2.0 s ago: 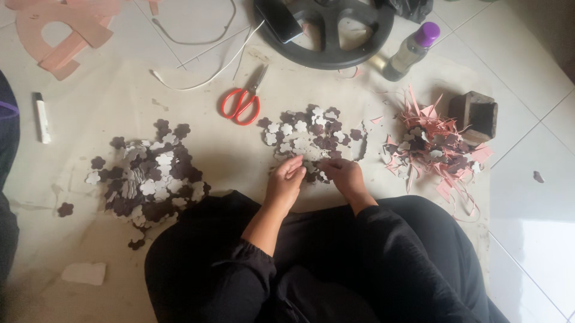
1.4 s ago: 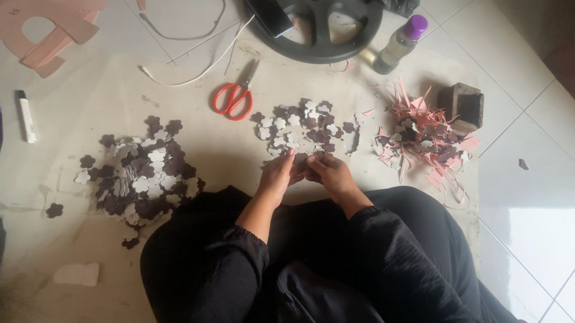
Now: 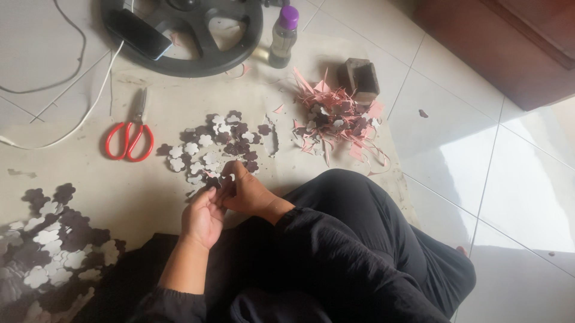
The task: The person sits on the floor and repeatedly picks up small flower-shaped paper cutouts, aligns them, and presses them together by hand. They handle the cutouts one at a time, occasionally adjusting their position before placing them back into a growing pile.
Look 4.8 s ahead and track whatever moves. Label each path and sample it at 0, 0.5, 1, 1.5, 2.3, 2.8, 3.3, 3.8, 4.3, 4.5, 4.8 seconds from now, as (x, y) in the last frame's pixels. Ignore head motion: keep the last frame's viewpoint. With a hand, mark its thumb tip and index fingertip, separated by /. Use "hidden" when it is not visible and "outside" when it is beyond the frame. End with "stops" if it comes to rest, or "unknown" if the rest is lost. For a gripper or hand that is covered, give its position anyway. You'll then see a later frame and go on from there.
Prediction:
stack of flower cutouts: (218, 194) (202, 176) (202, 180) (212, 184) (198, 185) (198, 185) (200, 186) (203, 186) (205, 183) (207, 182) (208, 177)
brown flower cutout: hidden hidden hidden hidden hidden hidden hidden (231, 177) (227, 169) (218, 175) hidden
left hand: (212, 189)/(224, 181) (202, 182)/(198, 174) (203, 183)/(192, 176) (216, 178)/(217, 174) (188, 173)/(202, 184) (216, 180)/(200, 189) (216, 178)/(202, 189) (193, 170)/(205, 173) (216, 178)/(212, 176) (216, 177)/(213, 175) (206, 177)/(212, 177)
right hand: (224, 198)/(226, 171) (255, 164)/(257, 160) (235, 200)/(234, 195) (224, 179)/(229, 165) (228, 187)/(223, 178) (224, 172)/(223, 173) (224, 171)/(223, 166) (228, 178)/(225, 171) (231, 171)/(232, 168) (223, 170)/(219, 170) (228, 167)/(227, 166)

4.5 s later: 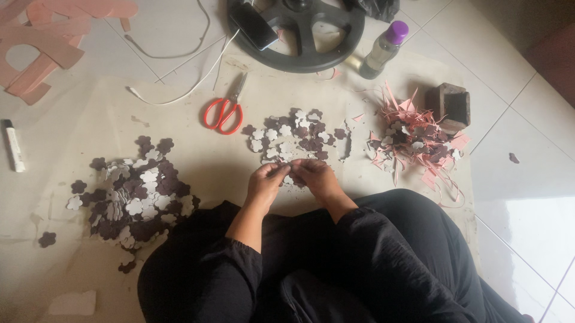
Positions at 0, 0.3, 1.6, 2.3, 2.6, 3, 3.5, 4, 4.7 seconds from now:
stack of flower cutouts: (279, 170) (280, 166) (280, 169) (276, 169) (281, 167) (279, 166) (278, 172) (269, 164) (274, 165)
left hand: (289, 167)/(285, 166) (279, 165)/(283, 167) (280, 158)/(286, 168) (291, 166)/(288, 165) (287, 165)/(286, 166) (278, 164)/(281, 161) (280, 167)/(278, 164) (272, 156)/(278, 156) (280, 161)/(286, 163)
right hand: (296, 163)/(292, 162) (300, 161)/(299, 161) (292, 173)/(288, 176) (311, 166)/(313, 159) (304, 161)/(301, 160) (325, 155)/(324, 153) (315, 167)/(315, 161) (380, 135)/(376, 136) (322, 155)/(320, 153)

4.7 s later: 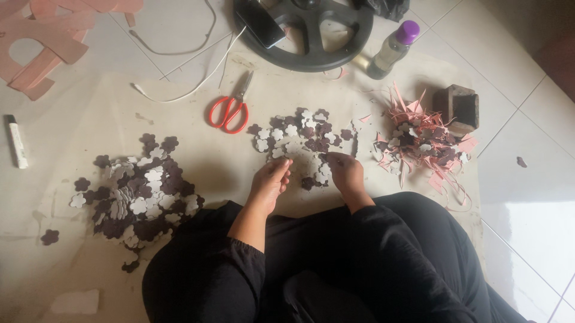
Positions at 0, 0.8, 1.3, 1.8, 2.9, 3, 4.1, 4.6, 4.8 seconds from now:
stack of flower cutouts: (279, 166) (286, 169) (286, 172) (284, 169) (292, 171) (288, 171) (283, 168) (288, 167) (291, 169)
right hand: (329, 156)/(326, 153) (303, 168)/(299, 168) (302, 169)/(301, 172) (314, 176)/(317, 169) (307, 169)/(300, 170) (307, 169)/(300, 170) (304, 172)/(306, 170) (309, 168)/(310, 165) (308, 166)/(305, 163)

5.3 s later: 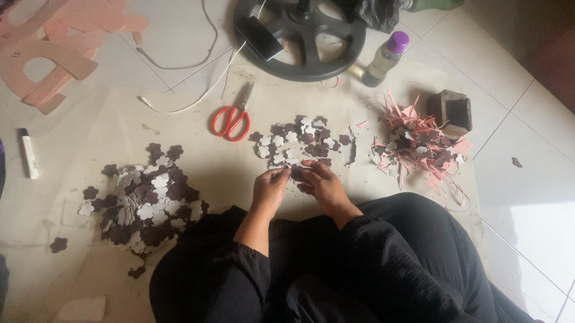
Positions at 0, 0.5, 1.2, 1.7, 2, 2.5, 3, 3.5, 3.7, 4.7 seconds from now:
stack of flower cutouts: (282, 173) (287, 179) (286, 177) (276, 188) (281, 189) (294, 187) (295, 188) (292, 187) (291, 188) (284, 186)
brown flower cutout: hidden hidden (307, 190) (304, 184) (314, 176) (306, 182) (308, 181) (305, 185) (306, 183) hidden
left hand: (289, 170)/(290, 172) (288, 176)/(292, 182) (288, 180)/(296, 182) (282, 188)/(288, 184) (296, 187)/(292, 189) (304, 182)/(305, 188) (304, 182)/(301, 185) (300, 184)/(297, 186) (300, 183)/(297, 185) (285, 176)/(281, 174)
right hand: (305, 171)/(302, 167) (305, 180)/(304, 175) (319, 187)/(320, 183) (308, 189)/(300, 182) (312, 172)/(308, 176) (312, 178)/(302, 188) (311, 171)/(305, 181) (310, 175)/(306, 180) (314, 172)/(308, 178) (319, 190)/(323, 184)

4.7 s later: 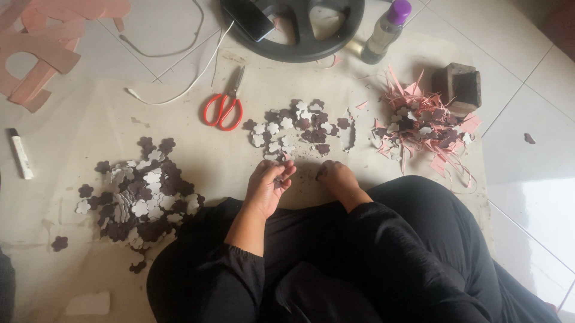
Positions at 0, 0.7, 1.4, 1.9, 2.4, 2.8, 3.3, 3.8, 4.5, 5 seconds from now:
stack of flower cutouts: (279, 176) (227, 163) (125, 193) hidden hidden hidden hidden hidden hidden hidden
brown flower cutout: hidden hidden hidden (290, 159) (311, 157) (305, 162) (303, 161) (306, 167) (301, 165) (287, 176)
left hand: (279, 165)/(276, 164) (222, 147)/(226, 152) (135, 181)/(115, 182) (272, 184)/(271, 168) (312, 170)/(304, 159) (301, 162)/(301, 161) (303, 163)/(301, 167) (306, 166)/(304, 168) (295, 165)/(296, 151) (279, 155)/(290, 157)
right hand: (318, 176)/(322, 170) (354, 139)/(352, 140) (302, 159)/(303, 157) (295, 164)/(286, 159) (324, 162)/(324, 151) (321, 157)/(323, 155) (315, 157)/(313, 153) (314, 152)/(310, 158) (307, 157)/(308, 160) (293, 172)/(290, 177)

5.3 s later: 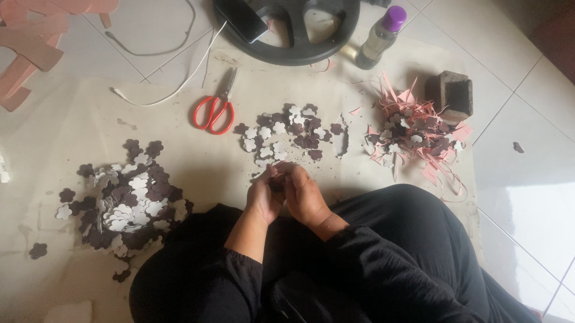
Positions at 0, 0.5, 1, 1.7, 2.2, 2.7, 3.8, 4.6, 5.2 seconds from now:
brown flower cutout: hidden hidden hidden (259, 178) (260, 177) (260, 171) (278, 174) (249, 166) (279, 166)
left hand: (270, 162)/(289, 165) (269, 166)/(274, 169) (270, 172)/(274, 167) (239, 176)/(241, 165) (256, 177)/(249, 169) (263, 171)/(257, 170) (284, 176)/(279, 171) (247, 156)/(250, 156) (287, 168)/(283, 169)
right hand: (285, 178)/(277, 168) (314, 153)/(317, 145) (311, 150)/(315, 144) (274, 170)/(267, 159) (301, 161)/(302, 158) (298, 164)/(300, 159) (298, 172)/(295, 172) (279, 156)/(270, 147) (301, 162)/(296, 162)

